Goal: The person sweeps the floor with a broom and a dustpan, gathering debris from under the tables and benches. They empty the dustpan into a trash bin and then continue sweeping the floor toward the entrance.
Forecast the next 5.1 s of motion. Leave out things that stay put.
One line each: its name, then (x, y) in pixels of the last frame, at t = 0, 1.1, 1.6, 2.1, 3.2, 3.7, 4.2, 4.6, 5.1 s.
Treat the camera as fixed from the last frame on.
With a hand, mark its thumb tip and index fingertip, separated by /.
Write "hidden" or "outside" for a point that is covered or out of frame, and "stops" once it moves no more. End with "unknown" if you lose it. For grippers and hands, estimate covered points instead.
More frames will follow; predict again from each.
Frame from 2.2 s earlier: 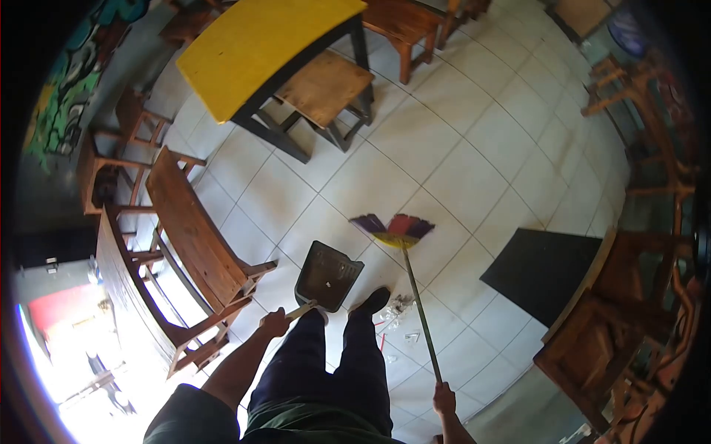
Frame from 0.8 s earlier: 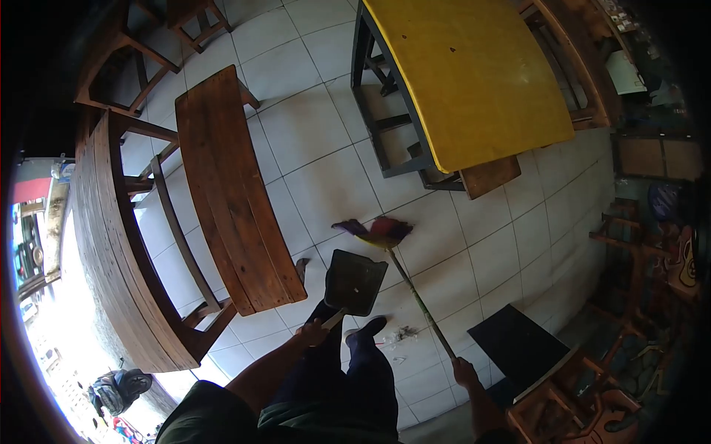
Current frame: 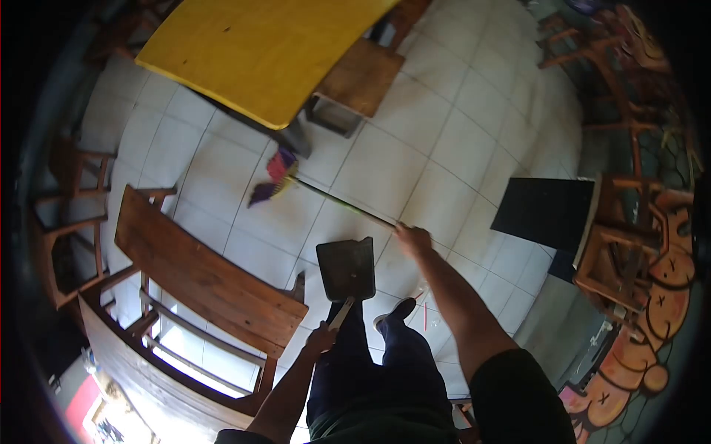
multicolored broom with green handle: (284, 180) (436, 223) (381, 187) (450, 211) (489, 304) (469, 348) (432, 338) (454, 334) (457, 337)
dark long-handled dustpan: (347, 269) (365, 278) (347, 273) (351, 248) (401, 293) (417, 318) (420, 320) (434, 320) (421, 308)
red drinking straw: (425, 319) (425, 319) (425, 319) (425, 319) (425, 319) (425, 319) (431, 334) (436, 350) (432, 341)
clump of clear plastic scraps and dust: (422, 289) (422, 289) (422, 289) (422, 289) (422, 289) (422, 289) (404, 302) (384, 276) (367, 262)
left hand: (337, 332)/(327, 328) (322, 327)/(310, 322) (305, 327)/(293, 321) (306, 302)/(294, 297) (352, 319)/(343, 309) (391, 324)/(389, 321) (399, 324)/(398, 320) (404, 324)/(403, 320) (396, 310)/(393, 306)
right hand: (395, 232)/(401, 228) (437, 345)/(436, 345) (434, 294)/(436, 294) (456, 346)/(457, 340) (429, 386)/(422, 388) (416, 406)/(408, 406) (379, 426)/(376, 424) (394, 442)/(391, 442) (394, 405)/(389, 405)

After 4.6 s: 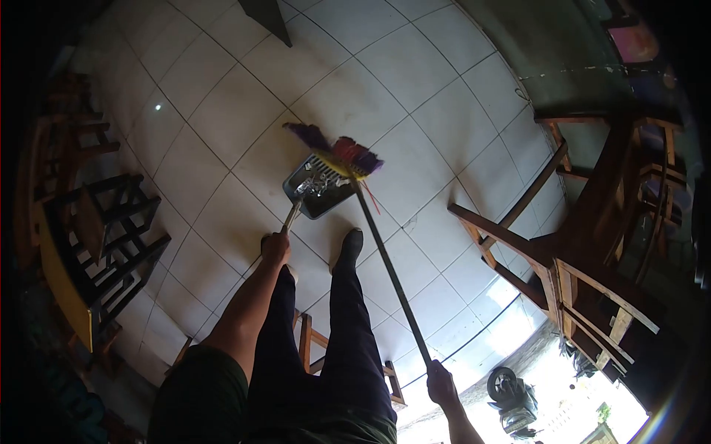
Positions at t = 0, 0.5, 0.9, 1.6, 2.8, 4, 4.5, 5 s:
multicolored broom with green handle: (345, 169) (376, 156) (300, 189) (385, 194) (285, 132) (223, 158) (264, 212) (266, 171)
dark long-handled dustpan: (319, 185) (297, 195) (296, 199) (286, 205) (258, 214) (264, 289) (283, 295) (291, 300)
red drinking straw: (372, 199) (367, 192) (352, 197) (311, 221) stops
red drinking straw: (344, 183) (344, 183) (329, 195) (298, 221) (295, 220) (299, 271) (314, 284) (318, 286)
clump of clear plastic scraps and dust: (314, 186) (288, 199) (289, 203) (281, 206) (256, 221) (264, 294) (287, 300) (290, 304)
left hand: (285, 239)/(283, 235) (270, 237)/(267, 237) (270, 233)/(268, 232) (244, 248)/(243, 244) (254, 293)/(250, 284) (290, 357)/(286, 350) (324, 354)/(321, 353) (321, 366)/(318, 360)
right hand: (429, 368)/(429, 369) (399, 313)/(397, 315) (401, 351)/(398, 351) (409, 355)/(409, 359) (403, 272)/(405, 269) (342, 233)/(348, 230) (423, 239)/(421, 230) (425, 253)/(431, 251)

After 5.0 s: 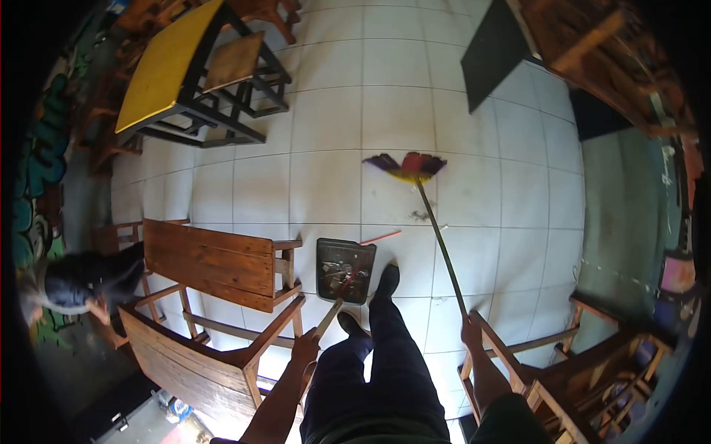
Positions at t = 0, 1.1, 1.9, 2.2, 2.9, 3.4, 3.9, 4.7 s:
multicolored broom with green handle: (413, 176) (384, 239) (365, 284) (358, 272) (360, 257) (333, 304) (346, 242) (323, 300)
dark long-handled dustpan: (344, 271) (331, 331) (362, 341) (352, 336) (328, 301) (328, 295) (323, 296) (326, 309)
red drinking straw: (381, 236) (381, 236) (381, 236) (381, 236) (381, 236) (381, 236) (381, 236) (353, 286)
clump of clear plastic scraps and dust: (341, 273) (332, 338) (359, 346) (351, 341) (328, 305) (326, 303) (324, 301) (325, 312)
left hand: (318, 338)/(316, 331) (325, 378)/(322, 372) (344, 385)/(342, 380) (339, 382)/(334, 376) (321, 337)/(321, 333) (323, 331)/(321, 328) (313, 336)/(312, 334) (321, 354)/(320, 349)
right hand: (465, 316)/(466, 319) (430, 358)/(433, 360) (422, 369)/(424, 367) (440, 361)/(445, 361) (411, 357)/(413, 367) (425, 424)/(426, 434) (401, 345)/(406, 347) (427, 435)/outside

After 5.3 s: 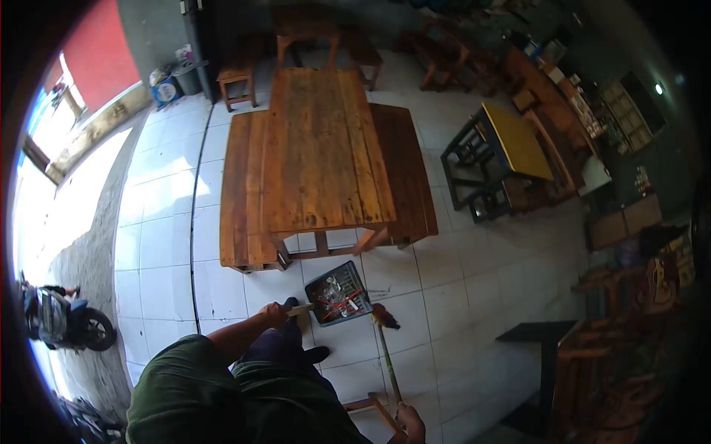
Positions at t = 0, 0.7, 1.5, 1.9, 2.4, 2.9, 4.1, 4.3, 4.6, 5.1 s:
multicolored broom with green handle: (380, 325) (196, 306) (162, 153) (150, 116) (154, 102) (154, 82) (180, 74) stops
dark long-handled dustpan: (338, 294) (143, 291) (109, 158) (106, 133) (112, 102) (117, 81) (148, 54) (149, 55) (154, 56) (161, 65)
red drinking straw: (342, 303) (153, 292) (115, 158) (110, 132) (114, 102) (119, 82) (151, 54) (151, 56) (154, 62) (160, 73)
red drinking straw: (349, 301) (212, 227) (114, 153) (110, 128) (116, 98) hidden (155, 50) (175, 104) stops
clump of clear plastic scraps and dust: (334, 296) (143, 294) (108, 161) (104, 136) (111, 104) (116, 83) (147, 55) (147, 56) (152, 57) (159, 66)
left hand: (286, 318)/(289, 312) (130, 332)/(134, 331) (95, 184)/(97, 187) (98, 148)/(97, 151) (104, 108)/(103, 108) (111, 81)/(110, 84) (141, 55)/(140, 56) (142, 57)/(141, 57) (144, 60)/(144, 60) (142, 69)/(142, 68)
right hand: (403, 400)/(396, 412) (243, 335)/(251, 348) (176, 187)/(181, 198) (162, 135)/(161, 142) (158, 116)/(156, 120) (166, 75)/(166, 78) (192, 48)/(199, 49) (181, 59)/(183, 61) (172, 64)/(175, 65) (186, 74)/(186, 79)

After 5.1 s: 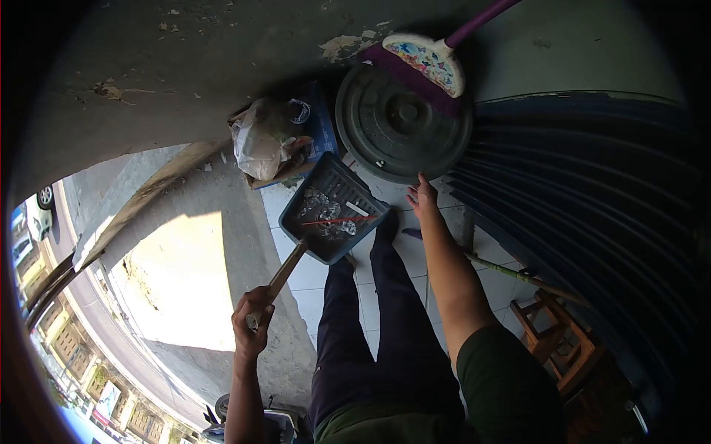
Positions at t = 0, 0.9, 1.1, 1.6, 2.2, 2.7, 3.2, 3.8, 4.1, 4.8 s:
multicolored broom with green handle: (467, 255) (467, 255) (467, 255) (467, 255) (467, 255) (467, 255) (465, 267) (453, 324) (463, 255) (435, 275)
dark long-handled dustpan: (332, 210) (402, 205) (422, 196) (409, 211) (396, 222) (331, 248) (300, 308) (230, 404) stops
round dark green bin lid: (404, 118) (421, 106) (432, 105) (431, 108) (416, 112) (406, 118) stops
left hand: (272, 306)/(268, 305) (393, 90)/(380, 103) (422, 62)/(410, 70) (418, 46)/(400, 45) (327, 128)/(324, 157) (234, 282)/(242, 298) (230, 331)/(236, 342) (179, 394)/(185, 399) (190, 402)/(194, 403) (177, 398)/(183, 400)
right hand: (420, 172)/(416, 180) (468, 151)/(457, 154) (464, 157)/(454, 162) (462, 155)/(453, 160) (452, 170)/(442, 174) (481, 260)/(487, 247) (501, 277)/(502, 276) (477, 417)/(484, 409) (463, 379)/(474, 367) (459, 389)/(468, 378)

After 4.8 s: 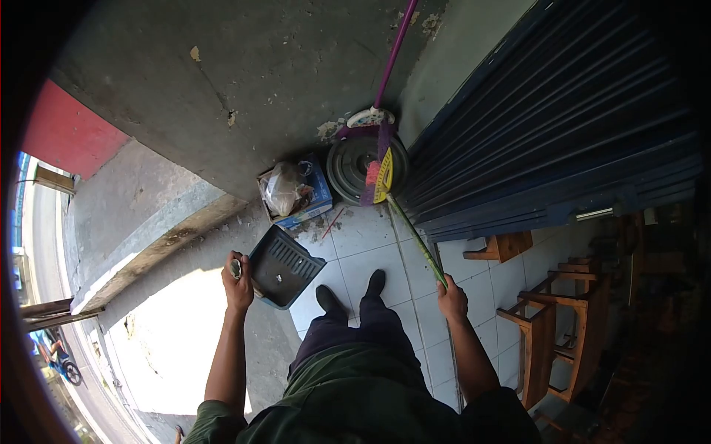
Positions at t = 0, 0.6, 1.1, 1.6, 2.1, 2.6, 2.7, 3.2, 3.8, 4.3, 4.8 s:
multicolored broom with green handle: (383, 181) (379, 185) (373, 169) (374, 166) (385, 164) (404, 171) (411, 180) (358, 196) (251, 251) (281, 286) (288, 295)
dark long-handled dustpan: (284, 266) (275, 262) (279, 255) (270, 258) (264, 268) (266, 274) (272, 277) (314, 283) (274, 293) (300, 342) (320, 316)
purple broom with floral head: (371, 118) (371, 118) (371, 118) (371, 118) (371, 118) (371, 118) (371, 118) (371, 118) (371, 118) (371, 118) (359, 193)
left hand: (245, 256)/(244, 267) (234, 250)/(234, 262) (231, 247)/(232, 257) (229, 250)/(229, 261) (221, 263)/(223, 273) (237, 260)/(236, 270) (274, 262)/(262, 264) (349, 291)/(342, 276) (339, 311)/(341, 300) (292, 301)/(289, 295) (270, 302)/(267, 302)
right hand: (441, 284)/(445, 278) (443, 280)/(448, 275) (426, 261)/(431, 257) (432, 258)/(436, 254) (415, 252)/(419, 253) (489, 269)/(493, 270) (503, 266)/(509, 267) (417, 319)/(411, 325) (358, 311)/(356, 300) (398, 312)/(394, 307) (397, 298)/(408, 286)

